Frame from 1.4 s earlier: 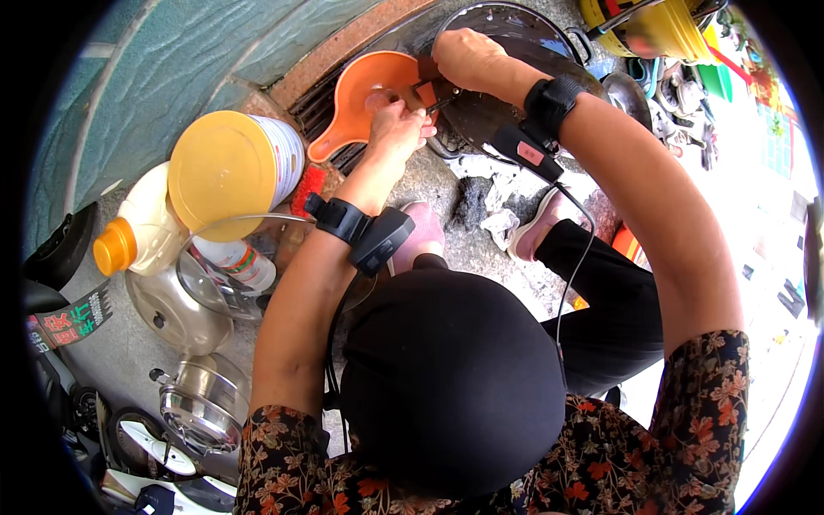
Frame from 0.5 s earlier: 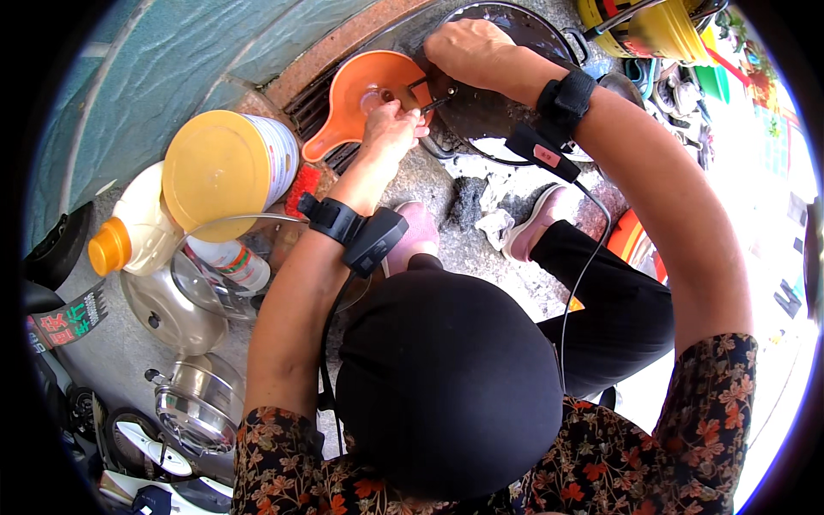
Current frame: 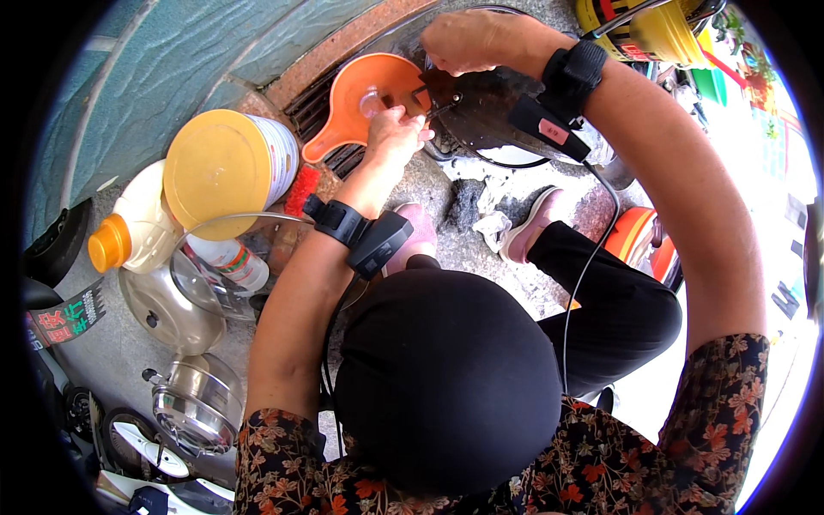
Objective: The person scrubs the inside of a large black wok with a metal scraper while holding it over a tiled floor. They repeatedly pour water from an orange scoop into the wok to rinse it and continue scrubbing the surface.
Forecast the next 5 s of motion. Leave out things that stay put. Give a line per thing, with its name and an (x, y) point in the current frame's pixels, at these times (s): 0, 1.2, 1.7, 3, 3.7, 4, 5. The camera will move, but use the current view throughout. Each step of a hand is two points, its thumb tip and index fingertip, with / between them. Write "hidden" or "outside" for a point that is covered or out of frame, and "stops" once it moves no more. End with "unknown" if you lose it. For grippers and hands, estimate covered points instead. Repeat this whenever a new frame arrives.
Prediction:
black wok with wooden handle: (492, 100) (509, 114) (530, 102) (519, 103) (519, 102) (521, 98) (526, 102)
metal scraper: hidden (480, 70) hidden (568, 172) (600, 192) (581, 171) (613, 175)
left hand: (422, 116)/(416, 111) (422, 119)/(412, 99) (421, 117)/(421, 102) (419, 110)/(418, 97) (414, 111)/(420, 77) (423, 113)/(428, 77) (456, 122)/(431, 76)
right hand: (462, 71)/(454, 65) (502, 86)/(492, 62) (491, 162)/(493, 150) (590, 210)/(587, 189) (615, 216)/(604, 191) (602, 198)/(594, 176) (624, 193)/(618, 173)

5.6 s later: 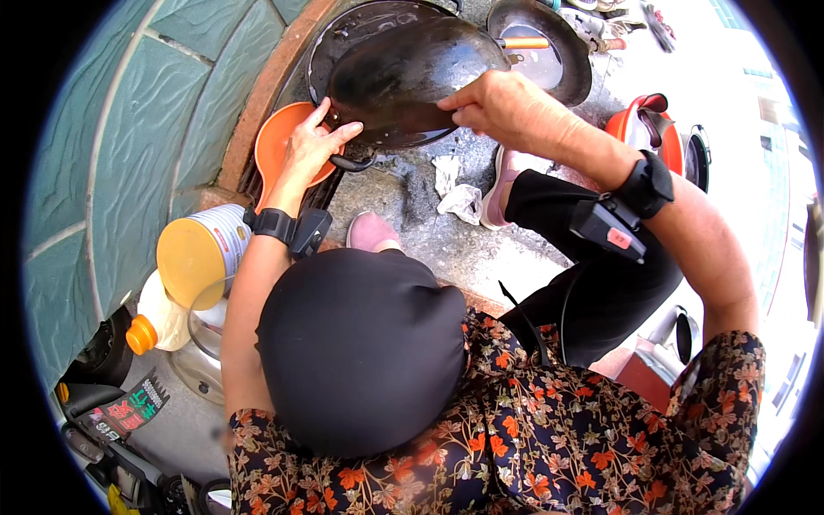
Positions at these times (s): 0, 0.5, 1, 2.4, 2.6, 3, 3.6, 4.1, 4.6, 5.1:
metal scraper: (430, 116) (433, 92) (483, 96) (473, 52) (475, 46) (475, 49) (443, 49) (472, 50) (495, 76) (482, 68)
left hand: (354, 129)/(323, 104) (348, 128)/(321, 107) (335, 137)/(311, 108) (358, 132)/(363, 52) unknown
right hand: (466, 116)/(453, 106) (454, 95)/(447, 94) (506, 131)/(490, 106) (504, 70)/(487, 63) (508, 62)/(490, 56) (512, 60)/(491, 56) (481, 64)/(464, 59) (509, 67)/(489, 53) (530, 87)/(504, 72) (514, 74)/(486, 61)

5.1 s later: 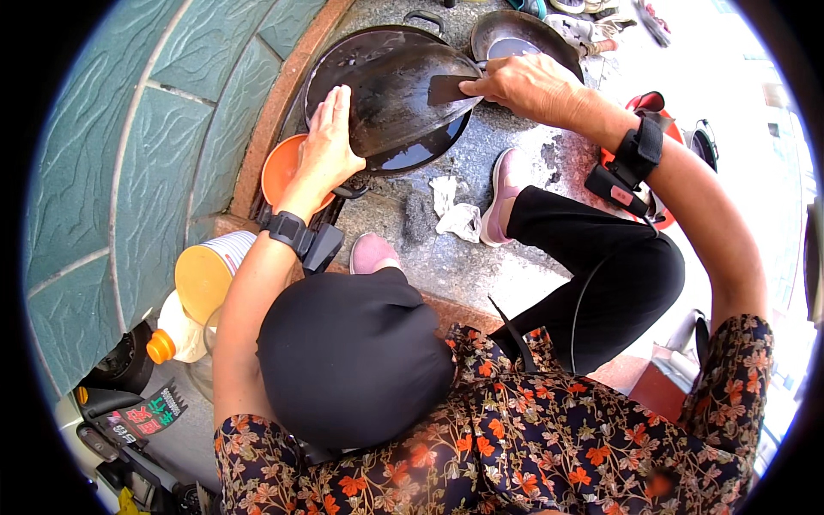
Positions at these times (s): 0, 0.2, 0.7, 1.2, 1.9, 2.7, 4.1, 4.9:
black wok with wooden handle: (406, 98) (402, 100) (392, 103) (383, 105) (388, 103) (407, 98) (401, 104) (401, 104)
metal scraper: (455, 89) (404, 90) (394, 82) (375, 123) (386, 94) (410, 66) (456, 41) (437, 62)
left hand: (351, 154)/(341, 87) (356, 156)/(346, 88) (358, 154)/(332, 94) (348, 152)/(318, 115) (349, 159)/(321, 124) (348, 159)/(323, 123) (326, 165)/(312, 132) (329, 162)/(316, 133)
right hand: (484, 91)/(458, 82) (436, 88)/(418, 83) (429, 73)/(405, 73) (415, 123)/(414, 118) (412, 89)/(397, 87) (434, 69)/(419, 63) (470, 44)/(465, 50) (424, 55)/(438, 75)

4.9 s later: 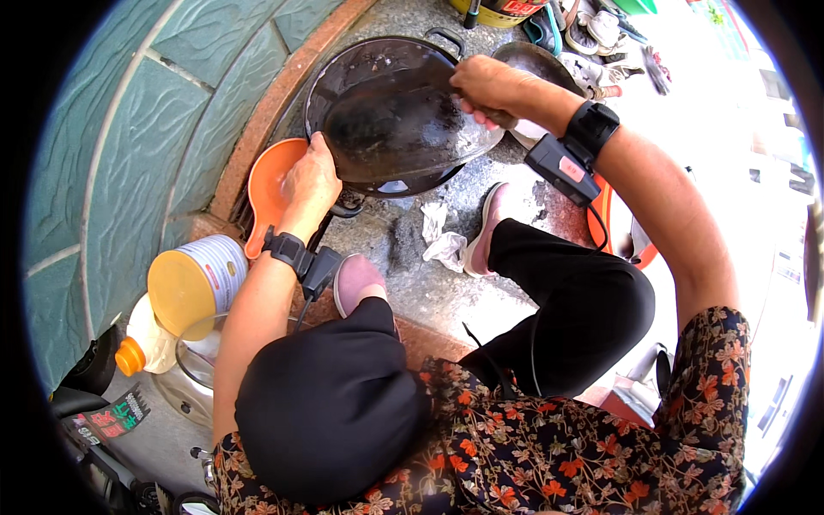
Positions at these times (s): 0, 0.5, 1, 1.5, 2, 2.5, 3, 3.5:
metal scraper: (463, 93) (451, 90) (402, 93) (456, 95) (484, 70) (461, 74) (412, 106) (405, 132)
right hand: (451, 82)/(462, 106) (437, 89)/(443, 105) (404, 104)/(420, 116) (456, 109)/(463, 126) (486, 78)/(485, 91) (472, 85)/(476, 94) (441, 108)/(441, 108) (432, 134)/(443, 138)

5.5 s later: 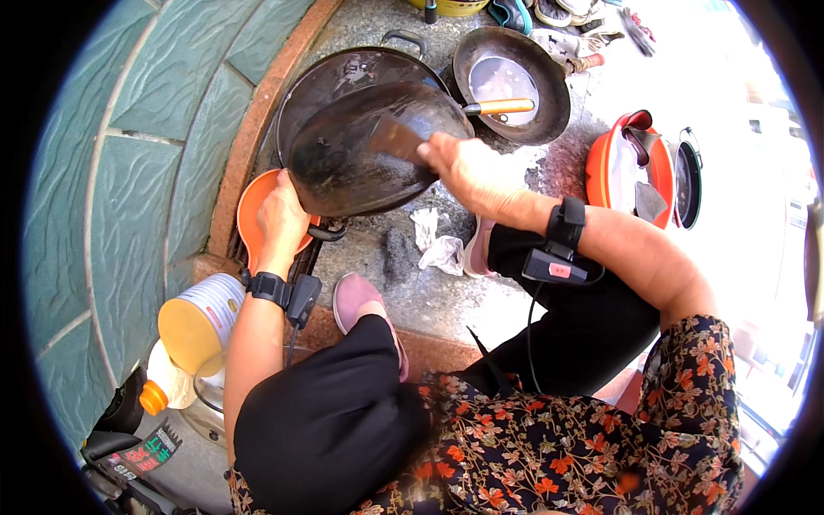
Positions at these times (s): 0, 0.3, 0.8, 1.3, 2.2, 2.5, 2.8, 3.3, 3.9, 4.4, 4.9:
black wok with wooden handle: (377, 148) (369, 152) (373, 161) (374, 162) (372, 163) (372, 164) (381, 162) stops
metal scraper: (407, 143) (395, 141) (423, 135) (401, 190) (331, 163) (368, 137) (425, 97) (453, 120) (459, 112) (463, 106) (451, 118)
left hand: (298, 196)/(285, 172) (300, 199)/(283, 176) (305, 222)/(283, 182) (351, 242)/(290, 185) unknown
right hand: (426, 150)/(440, 155) (424, 146)/(435, 146) (437, 152)/(434, 141) (445, 201)/(411, 181) (355, 166)/(358, 158) (404, 147)/(388, 136) (453, 112)/(434, 102) (474, 137)/(457, 123) (440, 87)/(426, 89) (486, 131)/(478, 122) (479, 147)/(469, 136)

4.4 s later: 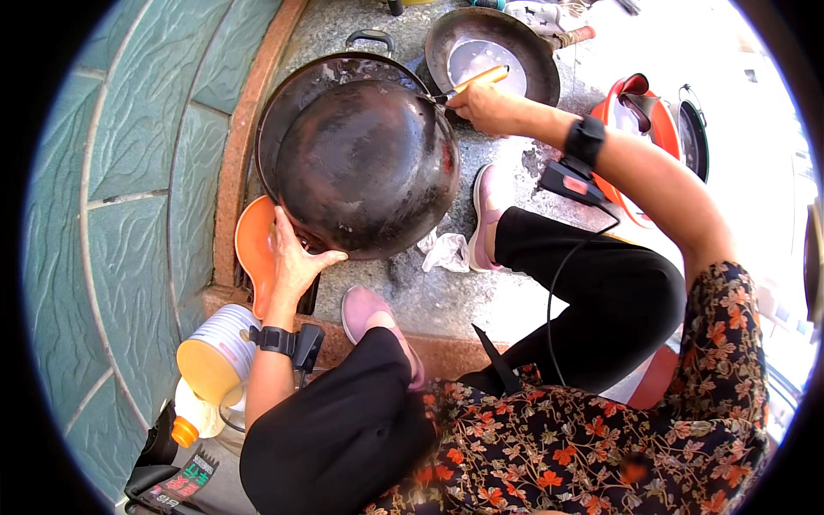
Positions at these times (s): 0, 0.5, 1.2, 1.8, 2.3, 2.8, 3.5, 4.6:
black wok with wooden handle: (366, 169) (362, 170) (357, 172) (354, 174) (354, 170) (356, 170) (356, 170) (388, 187)
metal scraper: (442, 100) (428, 118) (404, 148) (356, 204) (318, 201) (328, 185) (483, 169) hidden
left hand: (342, 257)/(276, 207) (338, 254)/(275, 205) (341, 248)/(281, 206) (338, 243)/(288, 214) (340, 244)/(293, 211) (310, 217)/(296, 203) (291, 141)/(286, 133) (210, 215)/(212, 169)
right hand: (469, 123)/(459, 115) (462, 143)/(450, 133) (431, 176)/(414, 160) (396, 217)/(391, 207) (353, 215)/(346, 204) (362, 192)/(342, 179) (492, 181)/(478, 153) (564, 255)/(562, 239)

